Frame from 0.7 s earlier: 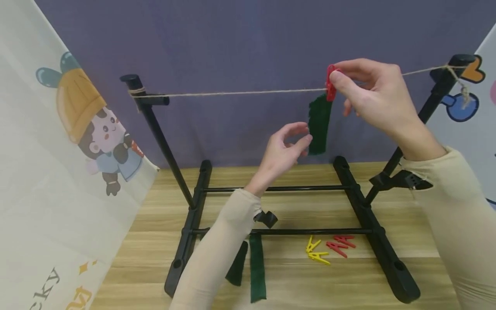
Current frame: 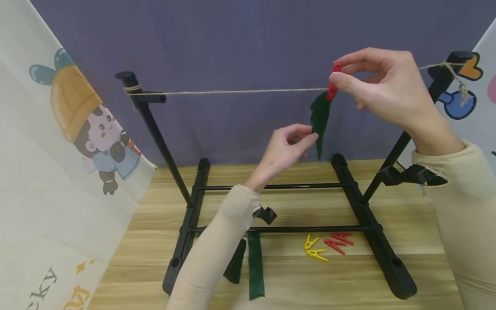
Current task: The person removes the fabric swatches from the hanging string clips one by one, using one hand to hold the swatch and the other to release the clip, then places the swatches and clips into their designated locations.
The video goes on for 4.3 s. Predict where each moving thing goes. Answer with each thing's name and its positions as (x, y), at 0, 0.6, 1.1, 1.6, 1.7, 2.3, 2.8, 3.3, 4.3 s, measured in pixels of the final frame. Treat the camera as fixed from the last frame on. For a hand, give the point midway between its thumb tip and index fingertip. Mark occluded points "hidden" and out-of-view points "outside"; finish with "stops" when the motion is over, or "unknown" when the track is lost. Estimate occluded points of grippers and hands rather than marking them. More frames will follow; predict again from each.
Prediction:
dark green fabric swatch: (320, 123) (314, 125) (307, 128) (293, 154) (290, 157) (288, 164) (285, 168) (285, 176) (288, 193)
red plastic clothespin: (334, 82) (339, 81) (340, 75) (349, 62) (347, 65) (340, 84) (338, 98) (336, 115) (326, 144)
left hand: (319, 133) (315, 129) (309, 131) (296, 141) (294, 144) (291, 153) (288, 157) (290, 167) (290, 183)
right hand: (339, 75) (351, 72) (355, 64) (362, 53) (361, 56) (353, 77) (347, 96) (343, 115) (334, 147)

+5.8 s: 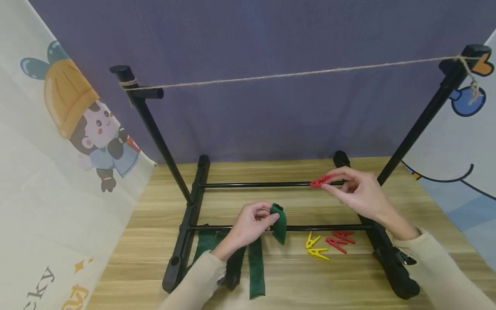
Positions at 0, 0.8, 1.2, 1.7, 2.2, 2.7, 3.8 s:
dark green fabric swatch: (279, 224) (281, 242) (280, 248) (275, 256) stops
red plastic clothespin: (321, 182) (319, 197) (317, 201) (314, 202) (317, 205) (321, 217) (332, 242)
left hand: (281, 216) (282, 233) (280, 238) (278, 248) (275, 248) (268, 242) (269, 228)
right hand: (329, 185) (325, 202) (324, 204) (321, 206) (325, 209) (327, 221) (342, 253)

